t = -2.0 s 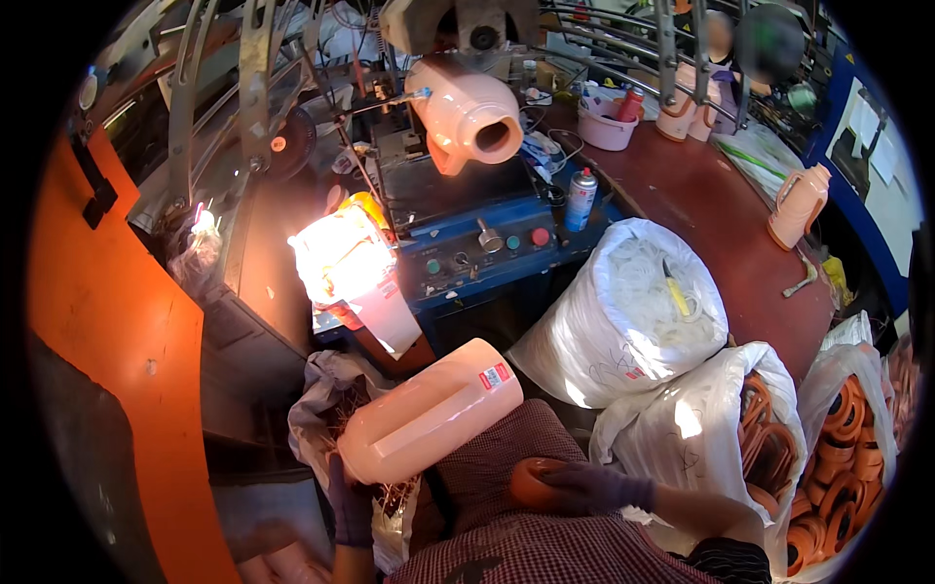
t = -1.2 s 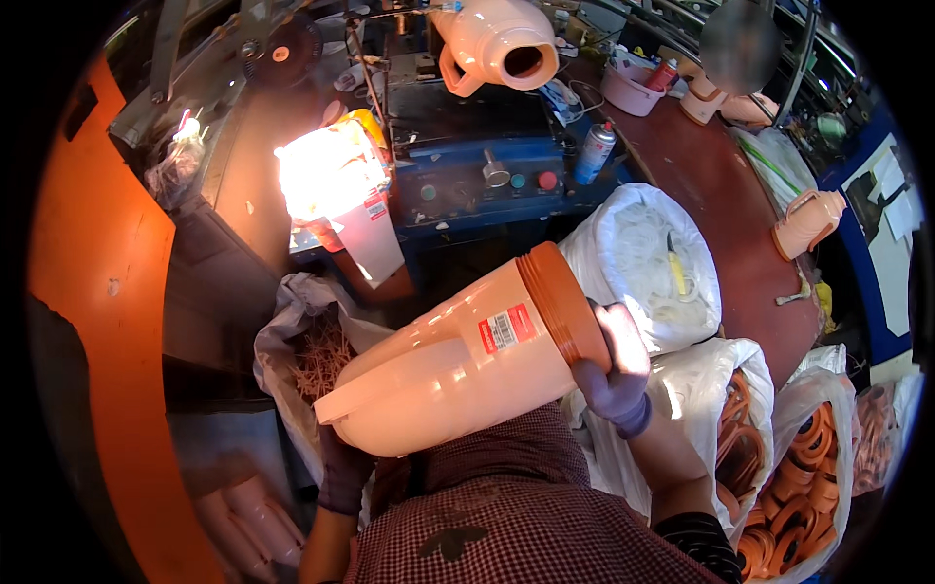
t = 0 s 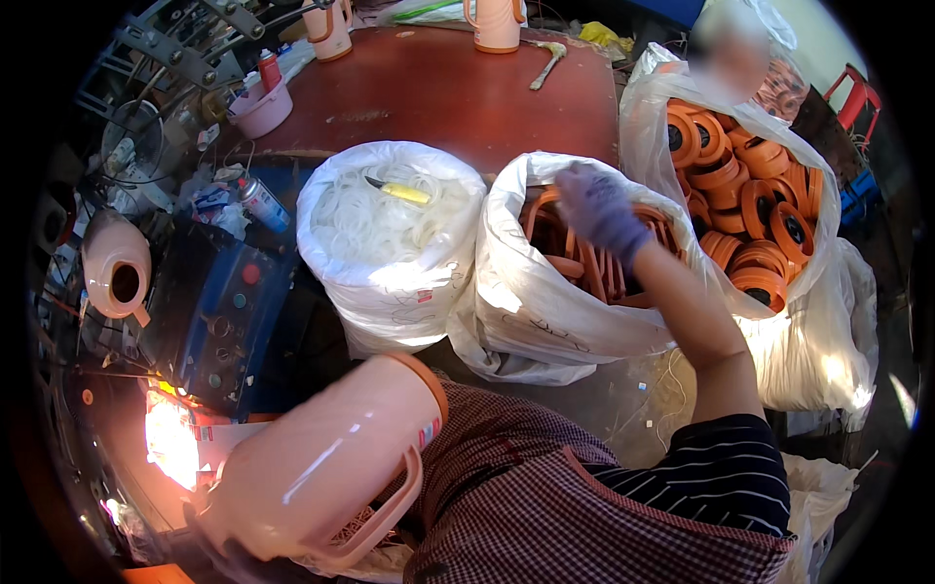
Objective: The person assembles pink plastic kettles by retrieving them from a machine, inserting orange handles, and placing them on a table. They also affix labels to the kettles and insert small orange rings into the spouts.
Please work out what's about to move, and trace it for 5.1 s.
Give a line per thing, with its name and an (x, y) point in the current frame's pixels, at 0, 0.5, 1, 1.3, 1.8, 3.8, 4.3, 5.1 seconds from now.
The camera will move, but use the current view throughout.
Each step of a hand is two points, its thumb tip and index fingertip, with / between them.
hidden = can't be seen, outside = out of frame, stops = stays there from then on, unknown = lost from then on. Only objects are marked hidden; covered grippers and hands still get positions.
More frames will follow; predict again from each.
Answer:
pink plastic kettle: (321, 460) (365, 452) (366, 480) (375, 491) (420, 432) (302, 55) stops
orange U-shaped handle: (546, 201) (453, 73) (258, 428) (225, 351) (259, 346) hidden hidden hidden
pink plastic kettle: hidden hidden hidden hidden hidden outside outside (270, 577)
left hand: (245, 509)/(200, 494) (326, 491)/(247, 453) (327, 535)/(248, 504) (369, 546)/(278, 508) (336, 507)/(251, 450) (342, 502)/(344, 500) outside (357, 550)/(332, 544)
right hand: (563, 200)/(560, 187) (503, 96)/(480, 57) (306, 440)/(298, 429) (278, 368)/(300, 395) (340, 345)/(327, 372) (456, 63)/(456, 50) (452, 75)/(459, 67) (206, 409)/(201, 403)

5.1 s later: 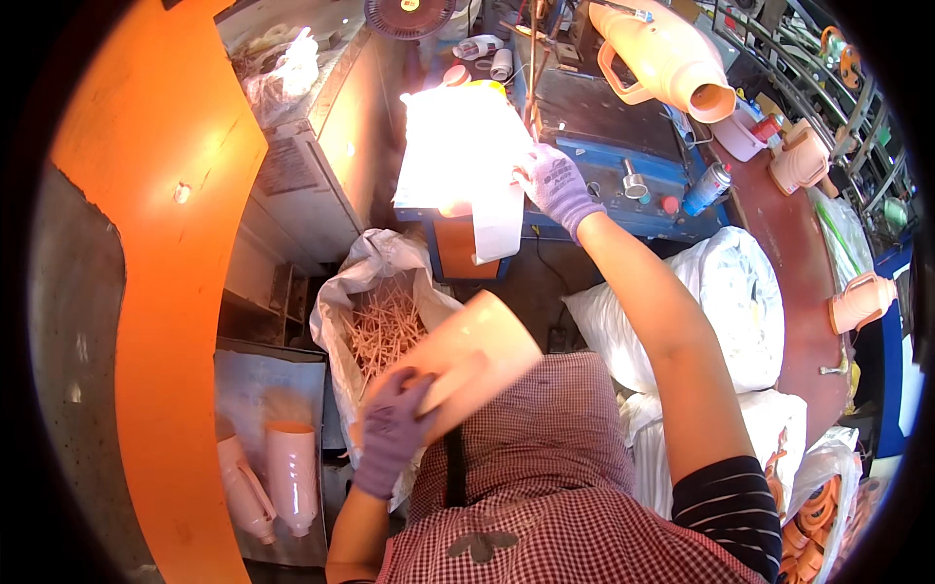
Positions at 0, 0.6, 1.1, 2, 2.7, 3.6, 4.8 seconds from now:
pink plastic kettle: (450, 372) (540, 369) (560, 384) (541, 415) (650, 444) (445, 341) (785, 411)
small red and white label: hidden (564, 312) (553, 345) hidden hidden hidden hidden
left hand: (435, 408)/(429, 378) (490, 406)/(485, 373) (502, 412)/(498, 379) (332, 302)/(354, 269) (467, 418)/(491, 302) (346, 337)/(228, 241) (591, 397)/(587, 314)
right hand: (515, 175)/(518, 167) (573, 303)/(573, 303) (563, 335)/(565, 335) (578, 439)/(563, 421) (486, 444)/(487, 426) (720, 286)/(718, 277) (748, 293)/(751, 289)

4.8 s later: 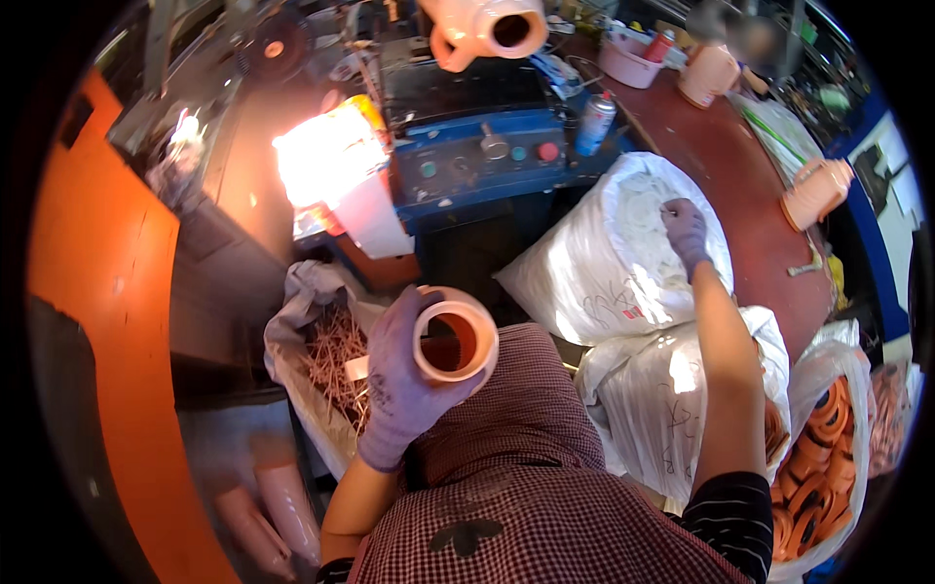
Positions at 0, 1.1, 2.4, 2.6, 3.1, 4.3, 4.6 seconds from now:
pink plastic kettle: (482, 25) (482, 25) (506, 27) (602, 98) (619, 363) (651, 351) (658, 380)
pink plastic kettle: (450, 336) (442, 345) (350, 314) (330, 236) (531, 16) outside outside
translucent white ring: (673, 213) (490, 356) hidden hidden hidden hidden hidden
left hand: (474, 366)/(426, 287) (515, 382)/(475, 314) (324, 344)/(231, 252) (299, 270)/(184, 183) (583, 124)/(538, 71) (488, 64)/(519, 23) (478, 64)/(511, 22)
right hand: (663, 211)/(667, 206) (499, 383)/(485, 372) (538, 136)/(520, 106) (638, 269)/(617, 221) (635, 354)/(636, 297) (623, 370)/(651, 313) (627, 375)/(651, 327)

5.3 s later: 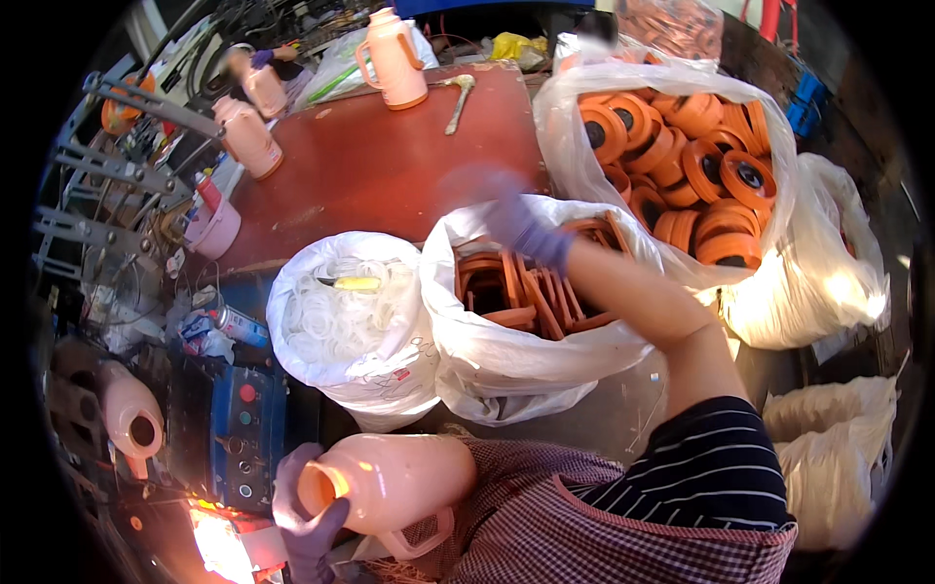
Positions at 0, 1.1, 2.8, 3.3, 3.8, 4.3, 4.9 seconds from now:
pink plastic kettle: (392, 485) (330, 529) (319, 537) (382, 533) (318, 564) outside outside
orange round kettle base: hidden (438, 379) (328, 414) (460, 469) hidden hidden hidden
orange U-shaped handle: hidden hidden hidden (530, 298) (306, 447) outside (266, 514)
left hand: (346, 504)/(314, 452) outside outside (319, 580)/(280, 555) (378, 566)/(289, 534) (355, 566)/(286, 571) outside
right hand: (479, 219)/(461, 204) (433, 350)/(408, 338) (344, 405)/(344, 384) (536, 311)/(523, 297) (310, 477)/(290, 444) outside/(310, 578) (313, 514)/(316, 524)

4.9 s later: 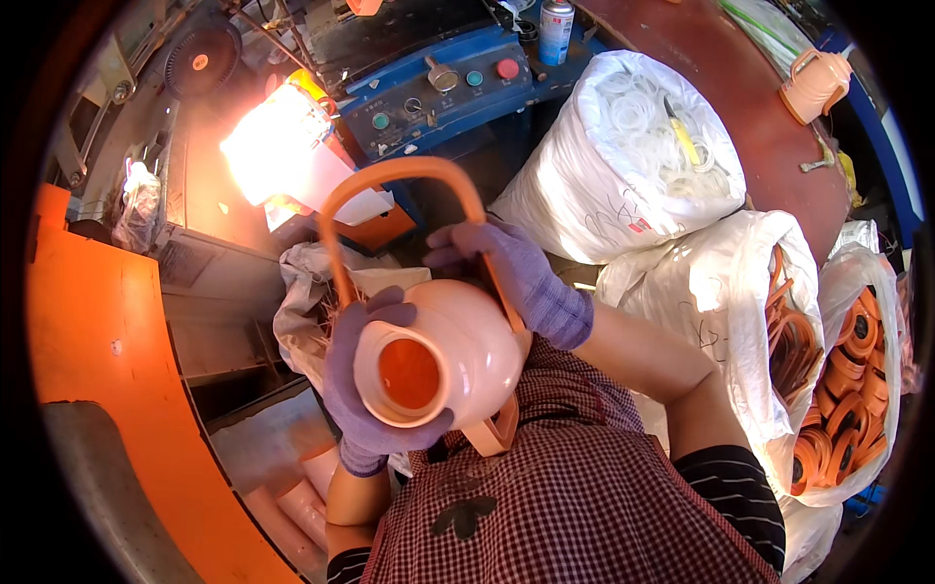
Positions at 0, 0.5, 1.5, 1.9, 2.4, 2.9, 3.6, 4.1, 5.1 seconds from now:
pink plastic kettle: (446, 355) (558, 330) (589, 158) (829, 152) (774, 46) outside stops
orange U-shaped handle: (402, 169) (475, 169) outside hidden hidden hidden hidden hidden hidden
pink plastic kettle: (324, 472) (324, 472) hidden hidden hidden (351, 494) (300, 441) (431, 350) (414, 304)
left hand: (442, 414)/(374, 297) (460, 292)/(478, 269) (443, 96)/(502, 88) (660, 355)/(701, 252) (514, 335)/(523, 263) (354, 444)/(325, 447) (320, 471)/(259, 456) (404, 362)/(389, 313) (416, 376)/(377, 335)
right hand: (460, 227)/(439, 237) (575, 235)/(590, 257) (683, 263)/(694, 238) (859, 192)/(860, 197) (767, 92)/(779, 82) (749, 117)/(750, 113) (341, 162)/(325, 153) (317, 189)/(325, 176) (461, 236)/(460, 234)

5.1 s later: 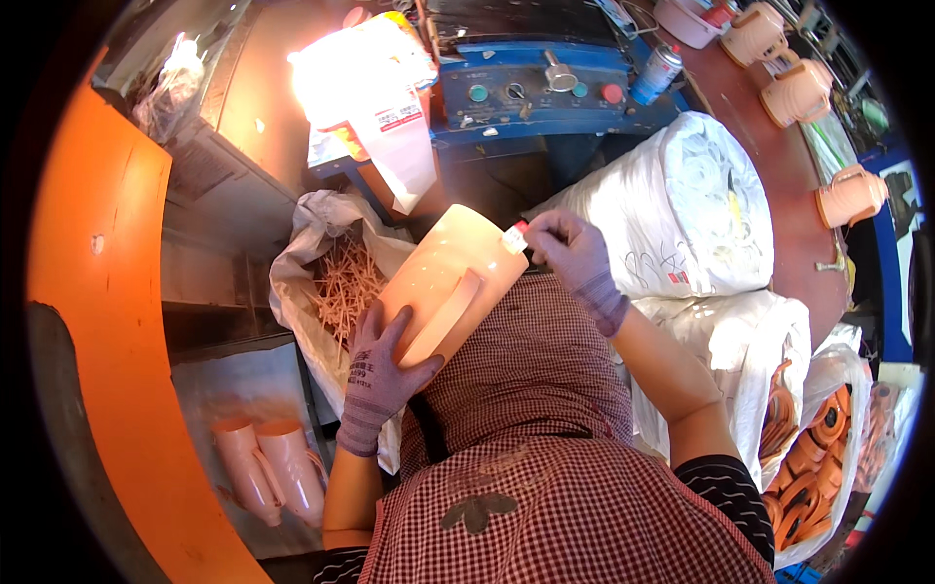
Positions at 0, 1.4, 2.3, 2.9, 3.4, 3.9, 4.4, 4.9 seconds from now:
pink plastic kettle: (446, 288) (427, 317) (462, 429) (456, 424) (296, 289) (561, 314) (503, 305) (512, 321)
translucent white ring: hidden hidden hidden hidden (708, 181) (682, 204) (575, 286) (556, 331)
left hand: (436, 365)/(403, 311) (244, 309)/(288, 253) (450, 462)/(459, 262) (425, 445)/(408, 296) (258, 339)/(110, 290) (578, 337)/(555, 260) (548, 344)/(487, 239) (584, 349)/(565, 272)
right hand: (532, 236)/(530, 233) (520, 423)/(509, 379) (449, 431)/(429, 421) (464, 443)/(430, 417) (694, 178)/(695, 179) (554, 253)/(538, 232) (596, 342)/(597, 318) (561, 361)/(545, 348)

